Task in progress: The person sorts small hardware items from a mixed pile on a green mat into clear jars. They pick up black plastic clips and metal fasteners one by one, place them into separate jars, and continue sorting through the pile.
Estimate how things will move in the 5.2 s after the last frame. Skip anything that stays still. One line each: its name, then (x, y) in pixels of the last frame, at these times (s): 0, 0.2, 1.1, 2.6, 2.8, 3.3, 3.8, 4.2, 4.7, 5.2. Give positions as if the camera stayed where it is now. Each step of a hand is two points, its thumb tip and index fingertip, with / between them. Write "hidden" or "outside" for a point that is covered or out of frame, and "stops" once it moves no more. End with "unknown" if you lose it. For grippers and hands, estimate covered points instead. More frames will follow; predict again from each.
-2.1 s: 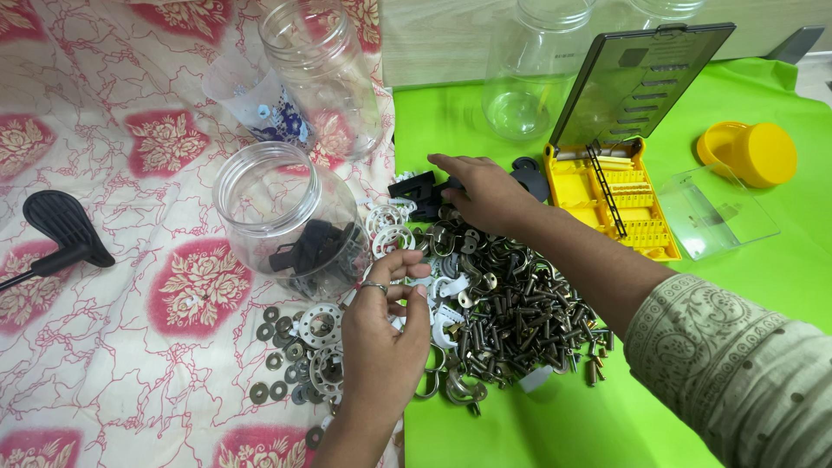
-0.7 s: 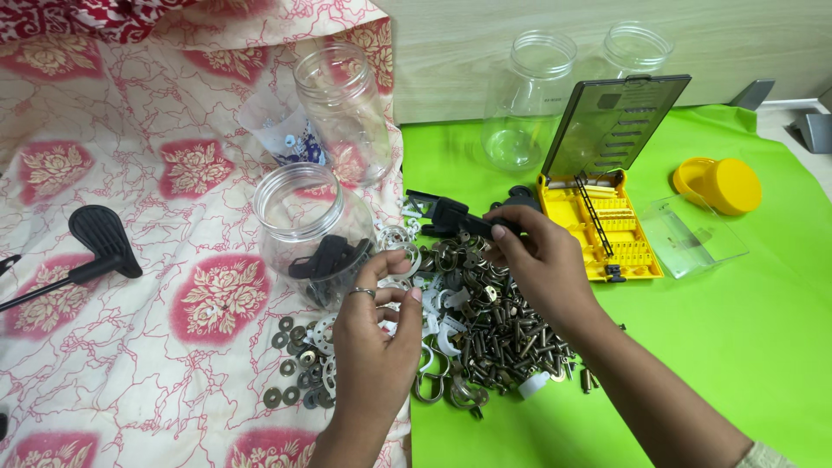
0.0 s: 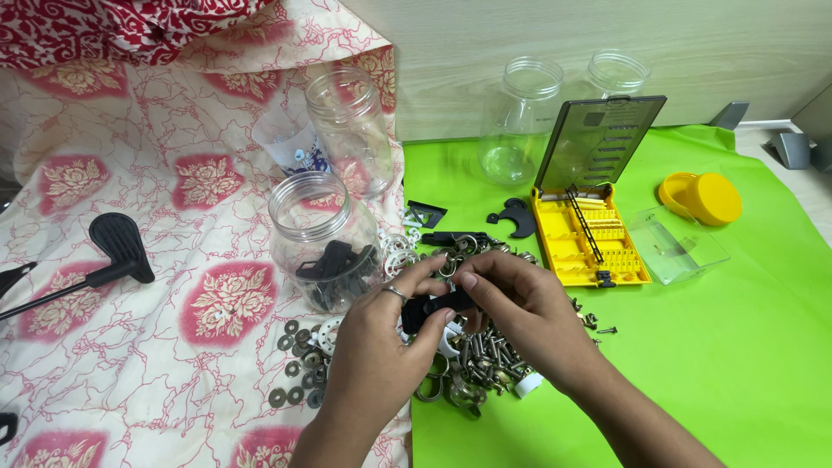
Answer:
black plastic buckle clip: (433, 308) (435, 313) (341, 236) (291, 215) hidden hidden hidden hidden hidden hidden
long black plastic bar clip: (450, 239) (450, 239) (450, 239) (450, 239) (450, 239) (450, 239) (445, 225) (449, 229) (422, 283) (369, 309)
left hand: (448, 315)/(439, 259) (451, 327)/(443, 268) (367, 247)/(332, 201) (291, 229)/(284, 200) (308, 235)/(288, 197) (359, 273)/(349, 245) (373, 287)/(349, 253) (376, 290)/(362, 258) (421, 306)/(394, 256) (399, 303)/(390, 273)
right hand: (468, 280)/(457, 285) (470, 278)/(456, 279) (482, 278)/(457, 280) (486, 271)/(466, 278) (487, 265)/(474, 268) (481, 234)/(478, 209) (474, 238)/(476, 226) (482, 225)/(479, 216) (451, 268)/(456, 250) (412, 280)/(414, 264)

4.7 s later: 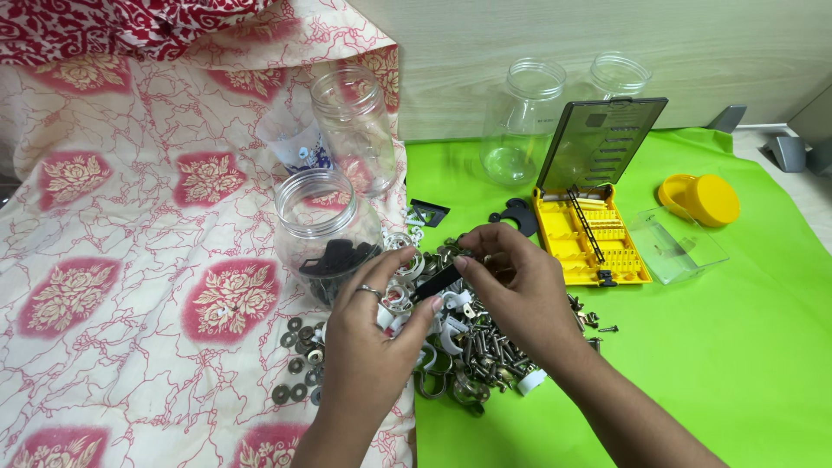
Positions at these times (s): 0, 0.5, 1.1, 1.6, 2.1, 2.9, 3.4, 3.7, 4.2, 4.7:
long black plastic bar clip: (439, 279) (397, 298) (313, 225) (311, 218) (318, 218) hidden hidden hidden hidden hidden
black crescent-shaped plastic piece: (523, 220) (523, 220) (523, 220) (523, 220) (523, 220) (523, 220) (523, 220) (511, 210) (504, 211) (493, 217)
flat rounded black plastic piece: (516, 204) (516, 204) (516, 204) (516, 204) (516, 204) (516, 204) (516, 204) (512, 202) (511, 207) (502, 213)
left hand: (433, 303)/(406, 253) (412, 300)/(404, 270) (323, 243)/(307, 205) (315, 231)/(298, 201) (327, 235)/(322, 193) (396, 278)/(399, 248) (408, 304)/(409, 280) stops
right hand: (461, 266)/(466, 249) (425, 277)/(426, 262) (436, 275)/(422, 272) (441, 284)/(424, 286) (443, 286)/(426, 290) (492, 250)/(483, 248) (523, 216)/(514, 197) (523, 223)/(503, 186) (517, 230)/(507, 196) (506, 230)/(506, 205)

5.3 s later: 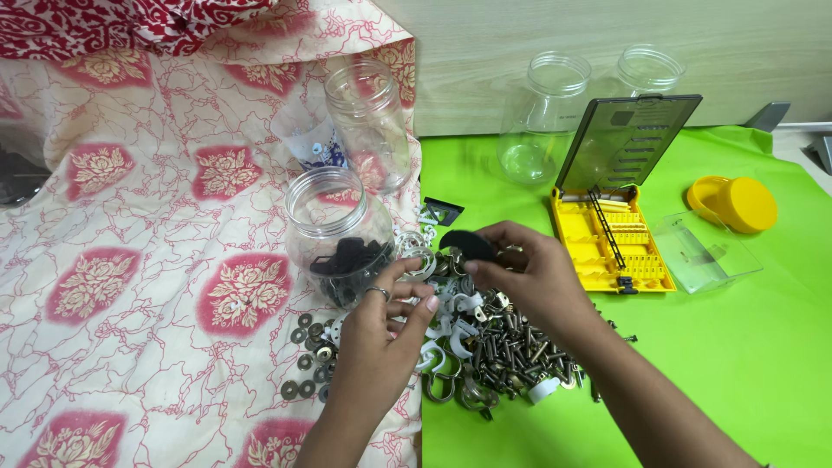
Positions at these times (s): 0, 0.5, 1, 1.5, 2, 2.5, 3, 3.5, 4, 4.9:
black crescent-shaped plastic piece: (465, 243) (426, 312) (406, 291) (284, 199) (305, 211) hidden hidden hidden hidden hidden
flat rounded black plastic piece: (484, 251) (450, 315) (474, 296) (471, 308) (475, 310) (467, 311) (454, 309) (424, 303) (292, 200) hidden
left hand: (433, 302)/(419, 262) (434, 311)/(432, 294) (407, 291)/(403, 273) (270, 209)/(269, 186) (289, 222)/(283, 184) (350, 253)/(347, 221) (450, 317)/(442, 287) (423, 308)/(416, 290) (292, 209)/(277, 194) (379, 290)/(373, 256)
right hand: (472, 269)/(472, 245) (440, 331)/(454, 312) (463, 300)/(466, 291) (470, 308)/(462, 294) (474, 308)/(463, 295) (473, 312)/(467, 289) (465, 312)/(461, 286) (462, 314)/(457, 298) (480, 299)/(471, 293) (522, 255)/(518, 247)

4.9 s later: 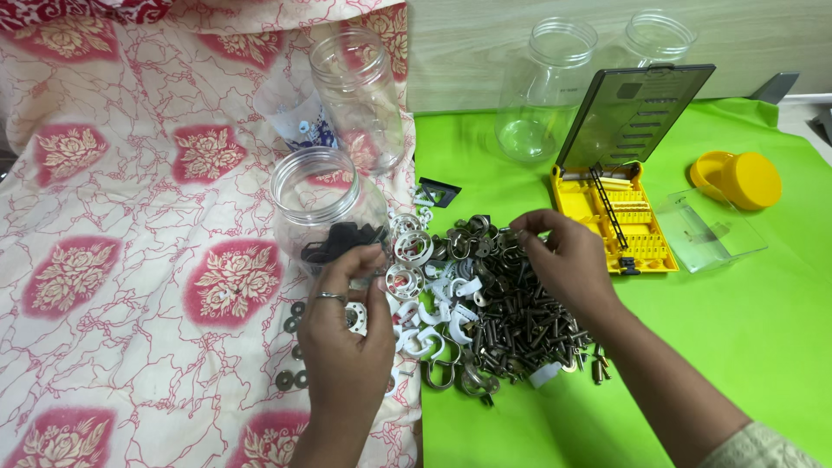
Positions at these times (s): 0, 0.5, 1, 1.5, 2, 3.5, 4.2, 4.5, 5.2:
small black plastic cap: hidden (496, 215) (494, 219) (489, 240) (441, 305) (279, 214) (315, 243) (289, 204) hidden
left hand: (377, 284)/(371, 247) (419, 300)/(419, 272) (418, 311)/(425, 293) (406, 321)/(417, 303) (408, 341)/(402, 302) (265, 217)/(256, 197) (304, 248)/(300, 236) (274, 213)/(269, 193) (321, 259)/(308, 205)
right hand: (526, 240)/(522, 231) (495, 218)/(482, 198) (499, 225)/(496, 214) (496, 244)/(497, 232) (452, 311)/(442, 286) (455, 336)/(447, 321) (462, 337)/(454, 326) (461, 338)/(451, 327) (463, 217)/(468, 193)

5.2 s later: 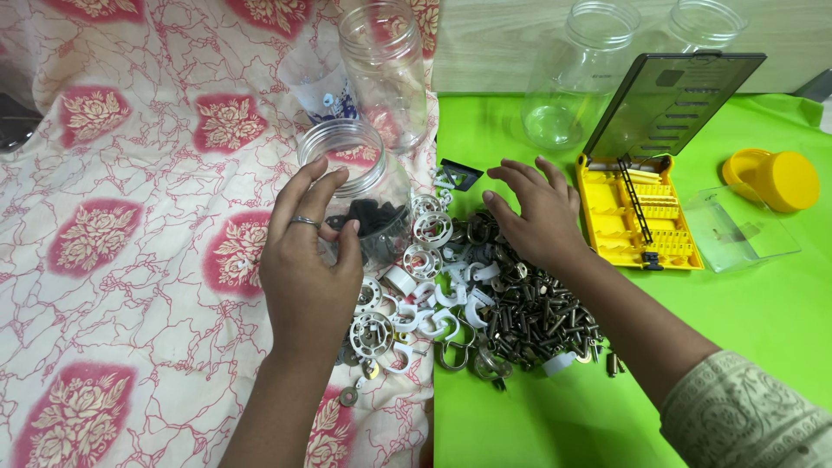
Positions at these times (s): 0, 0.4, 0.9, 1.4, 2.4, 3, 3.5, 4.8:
black triangular plastic bracket: (459, 174) (459, 173) (474, 144) (404, 219) (325, 161) (308, 131) (361, 208) (361, 208)
left hand: (348, 228)/(340, 172) (350, 226)/(343, 170) (351, 242)/(338, 174) (390, 271)/(363, 218) (304, 205)/(292, 178) (291, 169)/(283, 151) (330, 287)/(316, 246) (416, 387)/(419, 359)
right hand: (488, 199)/(493, 176) (460, 208)/(472, 181) (474, 209)/(487, 161) (415, 318)/(417, 245) (455, 372)/(443, 349) (473, 385)/(458, 364) (495, 375)/(480, 358) (503, 393)/(504, 371)

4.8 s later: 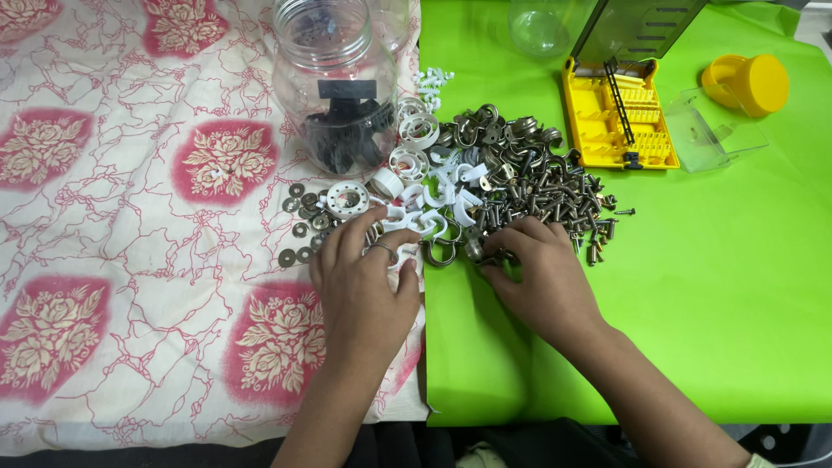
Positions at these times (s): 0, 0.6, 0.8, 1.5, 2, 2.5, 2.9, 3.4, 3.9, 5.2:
black triangular plastic bracket: (347, 92) (347, 92) (347, 92) (347, 92) (389, 44) (475, 12) outside outside outside hidden
clear jar with black parts: (337, 86) (337, 86) (337, 86) (336, 80) (368, 28) outside outside outside outside outside
empty clear plastic jar: (543, 21) (543, 21) (543, 21) (543, 21) (543, 21) (543, 21) (543, 21) (543, 21) (543, 21) outside
left hand: (408, 269)/(410, 242) (412, 244)/(407, 223) (391, 214)/(348, 174) (372, 126)/(268, 13) (405, 92)/outside (482, 55)/outside (459, 46)/outside (439, 78)/(410, 17) (427, 94)/(402, 36) (418, 132)/outside
right hand: (490, 274)/(491, 254) (503, 241)/(503, 216) (492, 235)/(502, 193) (479, 199)/(481, 168) (438, 170)/(467, 83) (467, 94)/(516, 27) (476, 1)/outside (462, 3)/outside outside (440, 11)/outside

